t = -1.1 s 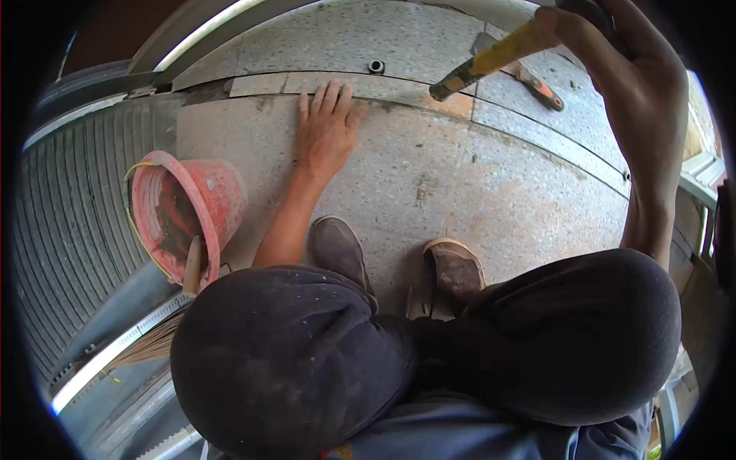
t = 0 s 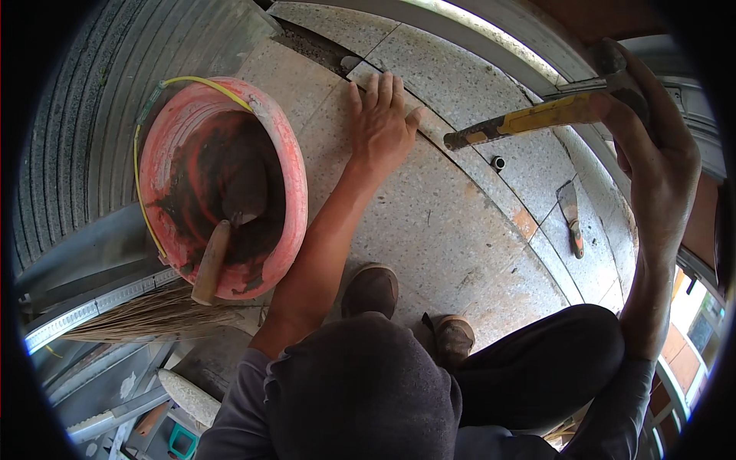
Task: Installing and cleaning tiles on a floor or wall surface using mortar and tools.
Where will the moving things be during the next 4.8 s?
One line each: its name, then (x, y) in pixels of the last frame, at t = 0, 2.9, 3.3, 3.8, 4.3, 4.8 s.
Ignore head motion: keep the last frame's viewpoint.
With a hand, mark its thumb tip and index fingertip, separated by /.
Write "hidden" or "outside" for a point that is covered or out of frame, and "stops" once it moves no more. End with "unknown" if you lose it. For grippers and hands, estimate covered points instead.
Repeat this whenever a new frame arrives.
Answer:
yellow-handled hammer: (552, 113) (588, 202) (574, 196) (583, 189) (577, 209) (573, 211)
left hand: (425, 110)/(399, 77) (442, 149)/(413, 100) unknown
right hand: (603, 106)/(617, 69) (649, 179)/(642, 145) (628, 158)/(612, 144) (635, 164)/(641, 130) (599, 191)/(603, 157) (602, 187)/(607, 151)

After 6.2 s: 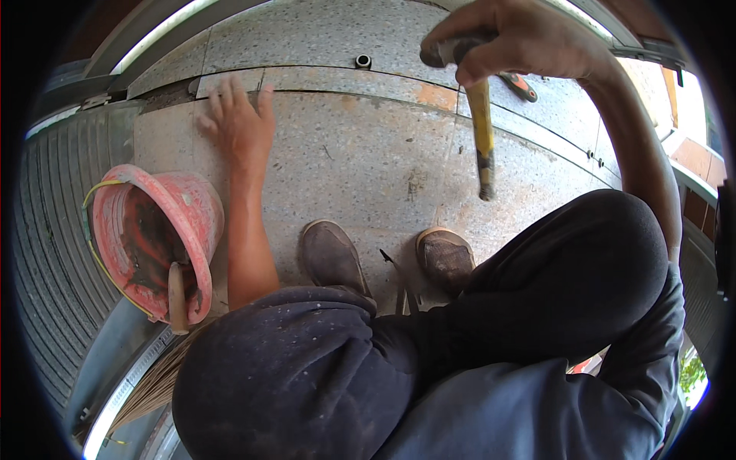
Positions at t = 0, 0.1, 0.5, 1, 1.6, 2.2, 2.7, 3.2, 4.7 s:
yellow-handled hammer: (478, 109) (507, 131) (490, 202) (496, 230) (479, 206) stops
putty knife with black and orange handle: (516, 84) (516, 84) (516, 84) (516, 84) (513, 70) (383, 52) (388, 59) (398, 60) (473, 84)
left hand: (270, 89)/(232, 76) (319, 91)/(291, 62) (351, 105)/(334, 70) (349, 109)/(331, 73) (330, 121)/(306, 87) (306, 197)/(276, 169) (300, 214)/(268, 189) (301, 210)/(269, 183) (309, 203)/(281, 175)
right hand: (472, 68)/(456, 58) (498, 110)/(476, 83) (477, 194)/(457, 183) (465, 212)/(463, 200) (512, 85)/(514, 73) (396, 50)/(384, 30) (398, 54)/(387, 46) (409, 51)/(392, 42) (472, 68)/(456, 59)

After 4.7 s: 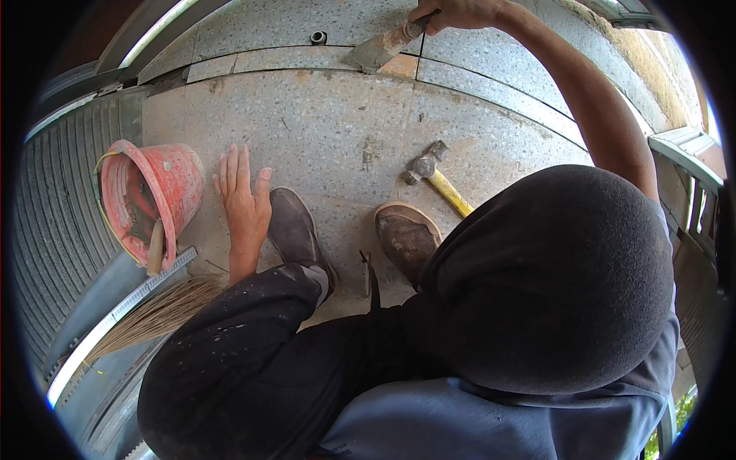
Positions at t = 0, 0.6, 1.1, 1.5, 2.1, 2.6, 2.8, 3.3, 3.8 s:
putty knife with black and orange handle: (394, 40) (407, 42) (413, 43) (428, 43) (440, 49) (449, 50) (423, 33) (419, 44) (444, 58)
left hand: (268, 171)/(246, 146) (269, 171)/(247, 146) (272, 169)/(250, 144) (276, 167)/(254, 141) (275, 166)/(254, 140) (276, 167)/(254, 141) (274, 169)/(253, 142) (271, 173)/(249, 148) (288, 159)/(267, 131)
right hand: (428, 32)/(413, 25) (438, 40)/(422, 29) (445, 43)/(430, 32) (455, 43)/(437, 30) (471, 48)/(458, 38) (483, 53)/(470, 40) (456, 37)/(444, 25) (447, 44)/(435, 33) (473, 63)/(462, 49)

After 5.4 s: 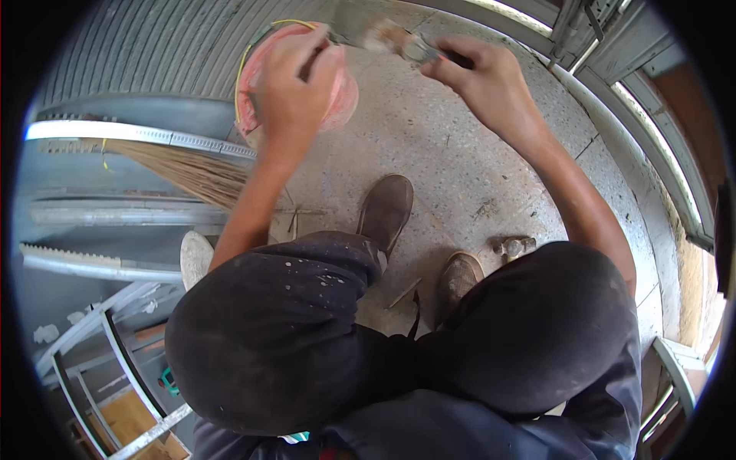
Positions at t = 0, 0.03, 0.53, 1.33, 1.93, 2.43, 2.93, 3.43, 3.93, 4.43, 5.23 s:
putty knife with black and orange handle: (397, 40) (369, 31) (323, 53) (261, 86) (259, 65) (273, 44) (243, 104) (269, 59) (265, 84) (246, 77) (241, 97)
wooden-handled mortar trowel: hidden hidden (280, 121) (227, 96) (224, 118) (225, 123) (211, 124) (224, 129) (234, 125) (224, 126) (204, 125)
left hand: (339, 60)/(332, 40) (301, 55)/(294, 36) (285, 115)/(271, 121) (246, 122)/(239, 110) (247, 141)/(237, 119) (243, 153)/(238, 132) (218, 145)/(236, 128) (235, 165)/(235, 141) (251, 153)/(243, 130) (244, 153)/(235, 132) (239, 160)/(219, 142)
right hand: (438, 73)/(436, 57) (412, 56)/(408, 35) (360, 64)/(352, 53) (286, 108)/(293, 94) (275, 83)/(281, 65) (288, 64)/(299, 52) (263, 112)/(268, 112) (280, 71)/(286, 58) (286, 109)/(283, 86) (261, 79)/(266, 86) (262, 110)/(273, 99)

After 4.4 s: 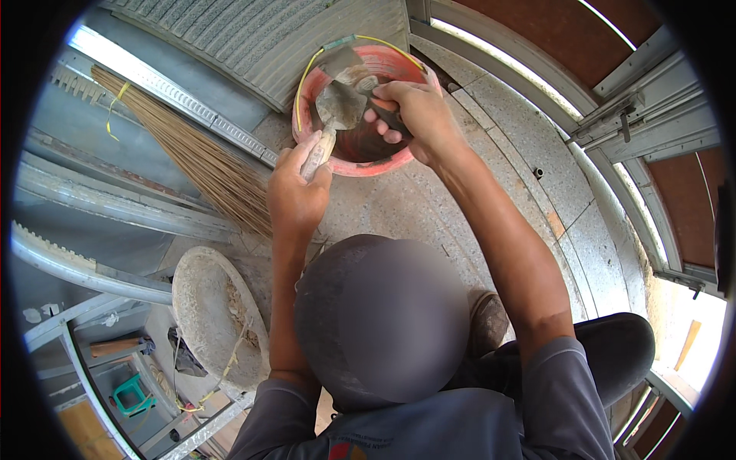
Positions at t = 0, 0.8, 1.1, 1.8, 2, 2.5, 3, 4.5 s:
putty knife with black and orange handle: (359, 79) (383, 103) (365, 106) (385, 57) (356, 84) (386, 38) (403, 79) (400, 100)
wooden-handled mortar trowel: (331, 124) (302, 112) (304, 113) (301, 122) (309, 121) (297, 118) (305, 128) (340, 114)
left hand: (325, 163)/(315, 135) (309, 169)/(292, 140) (301, 169)/(289, 141) (312, 166)/(297, 148) (320, 158)/(306, 146) (305, 154)/(293, 145) (312, 158)/(301, 153) (333, 135)/(321, 129)
right hand: (381, 90)/(375, 99) (417, 130)/(416, 121) (395, 138)/(399, 121) (409, 74)/(413, 78) (377, 118)/(389, 113) (399, 55)/(409, 47) (433, 102)/(430, 91) (413, 95)/(423, 92)

